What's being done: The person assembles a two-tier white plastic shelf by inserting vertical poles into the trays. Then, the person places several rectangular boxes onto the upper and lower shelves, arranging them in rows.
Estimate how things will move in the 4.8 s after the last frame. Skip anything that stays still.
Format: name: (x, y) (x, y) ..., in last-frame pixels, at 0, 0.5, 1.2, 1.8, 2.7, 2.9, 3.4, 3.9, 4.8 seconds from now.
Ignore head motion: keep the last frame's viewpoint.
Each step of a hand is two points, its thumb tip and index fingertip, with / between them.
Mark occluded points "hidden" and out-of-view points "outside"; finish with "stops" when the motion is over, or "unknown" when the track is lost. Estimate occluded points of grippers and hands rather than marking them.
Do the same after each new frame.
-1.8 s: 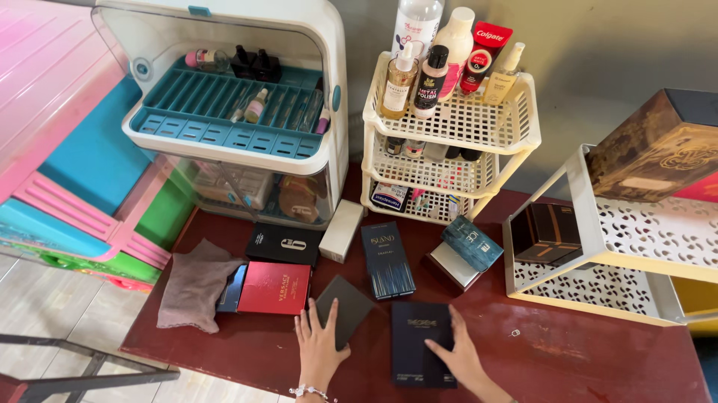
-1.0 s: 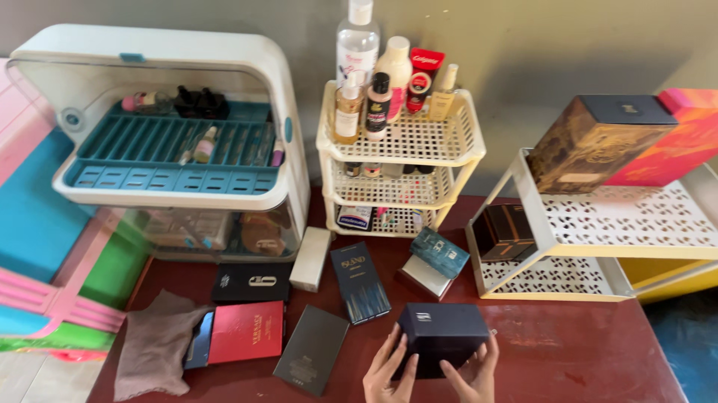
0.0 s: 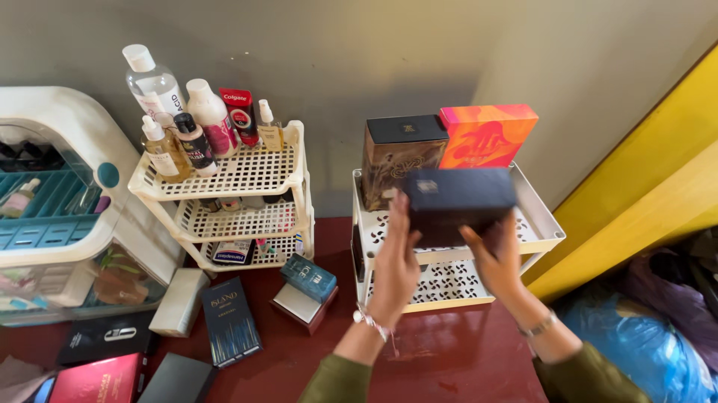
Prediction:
navy Théorème perfume box: (458, 205) (416, 186) (410, 185) stops
silver and brown box: (301, 306) (301, 306) (301, 306) (301, 306) (301, 306) (301, 306) (301, 306) (301, 306) (376, 363)
left hand: (410, 236)/(395, 194) (386, 223)/(370, 180) (382, 224)/(364, 186) (394, 205)/(373, 181) (313, 287)/(294, 262) (307, 322)/(271, 287) (317, 327)/(276, 279) (306, 342)/(275, 287) outside/(343, 328)
right hand: (464, 231)/(492, 194) (432, 212)/(445, 177) (434, 212)/(435, 205) (434, 198)/(435, 191) (422, 223)/(457, 195) (358, 309)/(361, 290) (327, 358)/(321, 327) (318, 323)/(322, 291) (395, 341)/(390, 344)

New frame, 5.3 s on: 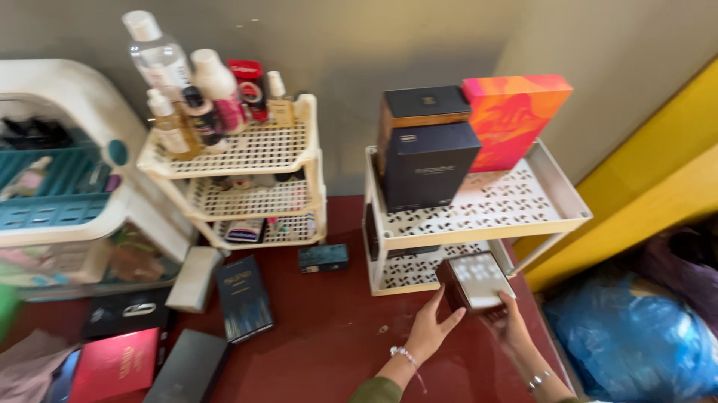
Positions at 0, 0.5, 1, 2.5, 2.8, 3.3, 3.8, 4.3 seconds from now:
silver and brown box: (477, 282) (481, 260) (486, 260) (477, 256) (469, 252) (466, 251) stops
left hand: (462, 312)/(439, 282) (471, 279)/(450, 253) (473, 283)/(454, 254) (428, 240)/(427, 232) (420, 248)/(420, 241) (424, 253)/(420, 237) (424, 274)/(427, 251) (407, 305)/(408, 278)
right hand: (500, 290)/(488, 288) (493, 261)/(494, 266) (496, 261)/(515, 259) (470, 287)/(476, 265) (463, 293)/(471, 253) (465, 296)/(470, 252) (458, 283)/(471, 247) (425, 299)/(422, 268)

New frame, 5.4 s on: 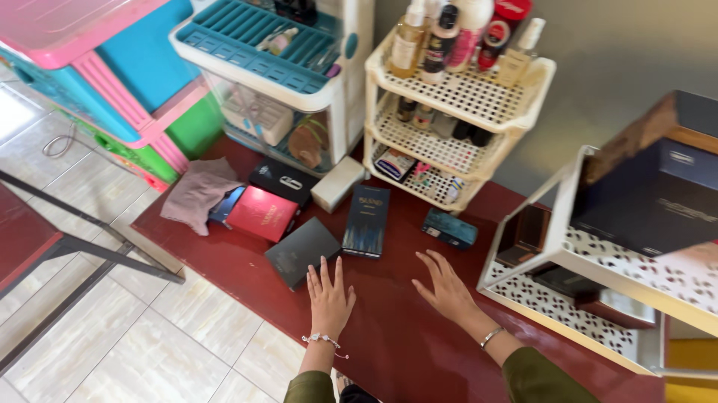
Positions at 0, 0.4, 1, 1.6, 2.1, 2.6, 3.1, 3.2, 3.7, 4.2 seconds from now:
charcoal black perfume box: (303, 252) (315, 250) (326, 247) (454, 244) (689, 281) outside outside outside outside outside
left hand: (350, 287)/(337, 258) (320, 274)/(291, 245) (317, 277)/(288, 226) (409, 240)/(435, 253) (618, 294)/(621, 230) outside (714, 279)/(708, 247) (717, 278)/(715, 248) (713, 276)/(707, 248) (656, 258)/(657, 244)
right hand: (415, 283)/(421, 252) (373, 263)/(380, 233) (339, 239)/(353, 221) (464, 249)/(474, 231) (664, 308)/outside outside outside outside outside outside

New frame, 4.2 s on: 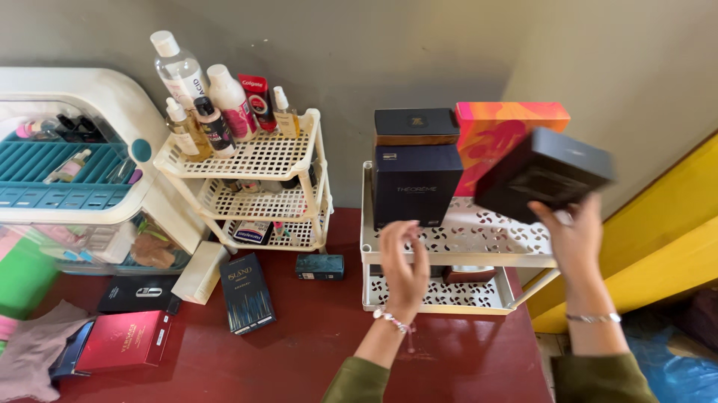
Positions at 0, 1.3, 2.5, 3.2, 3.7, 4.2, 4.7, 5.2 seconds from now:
charcoal black perfume box: (544, 176) (414, 214) stops
red Versace box: (123, 340) (123, 340) (123, 340) (200, 327) (193, 326) (194, 314) (200, 283) (317, 304)
glossy blue box with gold print: (71, 349) (71, 349) (71, 349) (71, 349) (137, 341) (121, 331) (193, 333) (243, 322)
mauve cloth: (36, 349) (36, 349) (36, 349) (102, 336) (76, 340) stops
left hand: (417, 231)/(414, 220) (370, 246)/(351, 221) (138, 332)/(101, 332) (68, 346)/(55, 342) (126, 350)/(128, 354) (111, 338)/(131, 330) (170, 338)/(201, 310) (223, 333)/(257, 291)
right hand: (533, 204)/(566, 187) (430, 236)/(462, 205) (180, 331)/(180, 309) (166, 378)/(175, 318) (168, 379)/(179, 309) (217, 347)/(224, 283) (223, 308)/(241, 264) (332, 334)/(347, 284)

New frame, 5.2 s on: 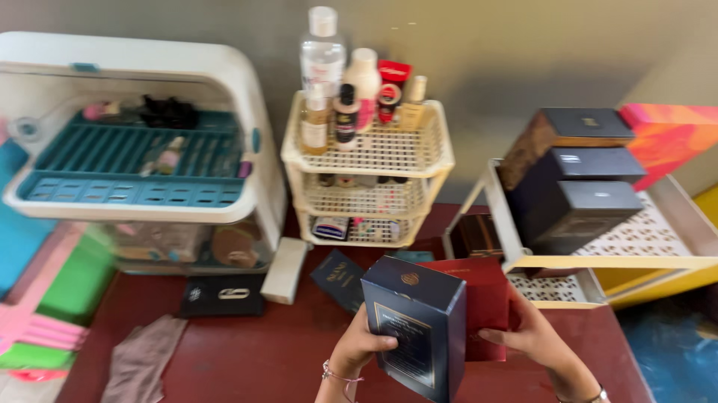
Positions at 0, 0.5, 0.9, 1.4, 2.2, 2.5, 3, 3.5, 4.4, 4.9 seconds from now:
red Versace box: (477, 305) outside outside (631, 179) (622, 176) (619, 160) outside outside (641, 202) (637, 204)
glossy blue box with gold print: (414, 327) outside outside outside outside outside outside (689, 169) (686, 153) (686, 153)
left hand: (393, 339)/(399, 293) (707, 335)/(672, 254) outside/(686, 204) (660, 291)/(662, 248) (694, 265)/(658, 220) outside (716, 174)/outside (618, 205)/(668, 155) (618, 225)/(616, 217) (613, 221)/(596, 207)
right hand: (486, 334)/(484, 282) outside outside (629, 202)/(634, 174) (634, 203)/(640, 175) (643, 199)/(653, 170) outside outside (653, 227)/(645, 199) (647, 231)/(641, 203)

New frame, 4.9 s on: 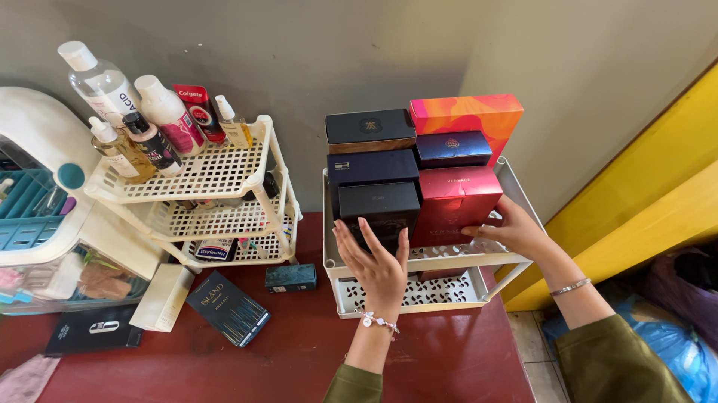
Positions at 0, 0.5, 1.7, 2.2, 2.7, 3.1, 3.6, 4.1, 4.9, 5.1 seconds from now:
dark blue Island perfume box: (228, 308) (228, 308) (228, 308) (228, 308) (228, 308) (228, 308) (228, 308) (224, 298) (290, 335) (329, 342)
left hand: (405, 229)/(360, 219) (404, 230)/(358, 220) (380, 235)/(326, 216) (382, 231)/(321, 203) (352, 257)/(319, 234) (327, 336)/(323, 311) (228, 373)/(222, 354) (177, 342)/(172, 325) (263, 359)/(277, 315) (304, 365)/(315, 320)
right hand: (468, 232)/(469, 201) (473, 246)/(474, 194) (463, 247)/(474, 183) (485, 218)/(477, 187) (515, 216)/(534, 173) (400, 303)/(432, 273) (286, 329)/(292, 294) (256, 332)/(266, 279) (326, 362)/(348, 335) (364, 369)/(373, 351)

